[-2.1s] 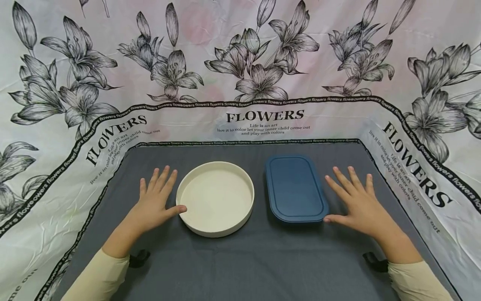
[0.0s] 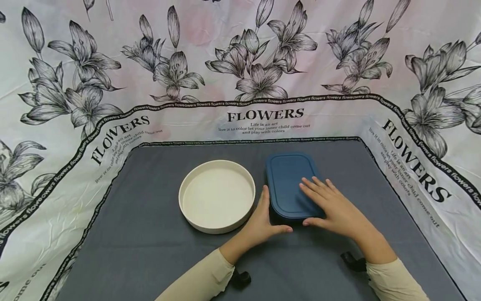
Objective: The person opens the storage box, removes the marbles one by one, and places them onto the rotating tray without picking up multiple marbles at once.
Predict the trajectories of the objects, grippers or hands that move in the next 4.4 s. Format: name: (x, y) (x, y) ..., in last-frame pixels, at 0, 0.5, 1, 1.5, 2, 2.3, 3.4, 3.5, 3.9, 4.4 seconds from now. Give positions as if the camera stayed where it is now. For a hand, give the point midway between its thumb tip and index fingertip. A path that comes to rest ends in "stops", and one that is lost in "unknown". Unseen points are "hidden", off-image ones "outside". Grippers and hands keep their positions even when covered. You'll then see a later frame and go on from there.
blue storage box lid: (295, 185) (295, 185) (296, 185) (296, 186) (296, 185) (297, 185) (297, 179) (297, 177) (301, 171) (311, 162)
right hand: (305, 204) (299, 207) (295, 210) (295, 211) (295, 211) (296, 211) (299, 203) (300, 201) (308, 191) (331, 177)

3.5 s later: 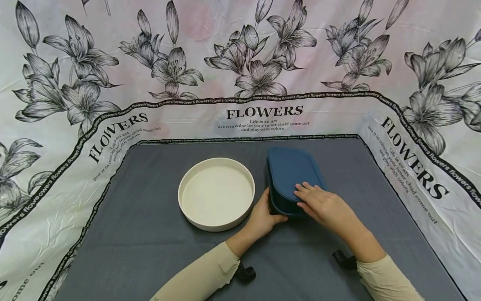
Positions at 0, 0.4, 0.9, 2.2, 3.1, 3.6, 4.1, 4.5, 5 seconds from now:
blue storage box lid: (297, 175) (301, 169) (311, 160) (355, 164) (359, 182) (357, 184) (353, 182) stops
right hand: (300, 198) (308, 188) (331, 174) (386, 172) (392, 193) (387, 199) (385, 201) (385, 201) (383, 194)

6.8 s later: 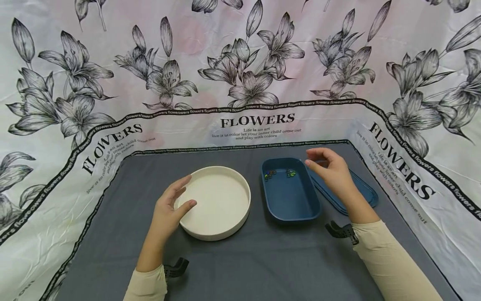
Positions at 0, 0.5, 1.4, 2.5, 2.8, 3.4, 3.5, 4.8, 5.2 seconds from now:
gray glass marble: hidden hidden hidden hidden hidden (266, 161) (266, 159) (181, 165) (181, 176)
left hand: (198, 190) (182, 191) (186, 200) (187, 205) unknown
right hand: (309, 156) (287, 157) (271, 167) (269, 178) (269, 179) (271, 164) (270, 161) (212, 168) (208, 178)

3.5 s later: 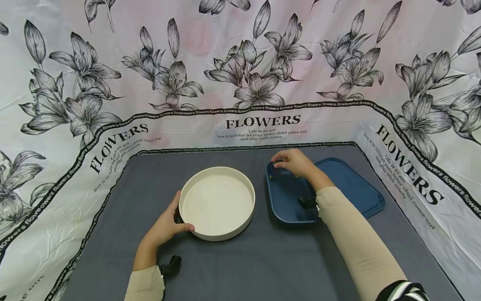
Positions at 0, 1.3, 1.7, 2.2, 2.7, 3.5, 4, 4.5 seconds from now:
gray glass marble: (274, 164) (190, 172) (189, 180) (200, 227) stops
yellow-green glass marble: hidden hidden hidden hidden hidden hidden (270, 177) (265, 165)
right hand: (275, 163) (217, 169) (213, 178) (215, 179) (248, 159) (273, 175) (274, 177) (270, 166)

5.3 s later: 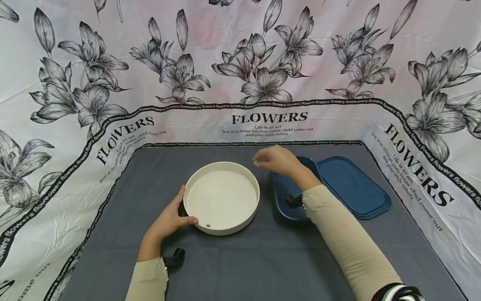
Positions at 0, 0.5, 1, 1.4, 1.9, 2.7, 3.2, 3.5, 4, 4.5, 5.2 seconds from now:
yellow-green glass marble: (255, 163) (234, 166) (219, 170) (214, 176) (212, 221) stops
gray glass marble: hidden hidden hidden hidden hidden hidden hidden hidden hidden (281, 161) (261, 156)
right hand: (258, 164) (241, 166) (226, 171) (223, 177) (226, 174) (270, 156) (282, 169) (281, 171) (280, 172) (282, 161) (263, 156)

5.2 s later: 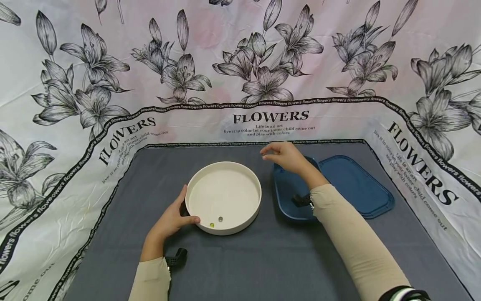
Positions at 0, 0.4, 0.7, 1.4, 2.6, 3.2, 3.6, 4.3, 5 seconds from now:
gray glass marble: (262, 156) (243, 160) (231, 162) (215, 171) (203, 183) stops
right hand: (264, 156) (249, 159) (240, 162) (224, 171) (235, 154) (270, 145) (280, 155) (283, 171) (284, 165)

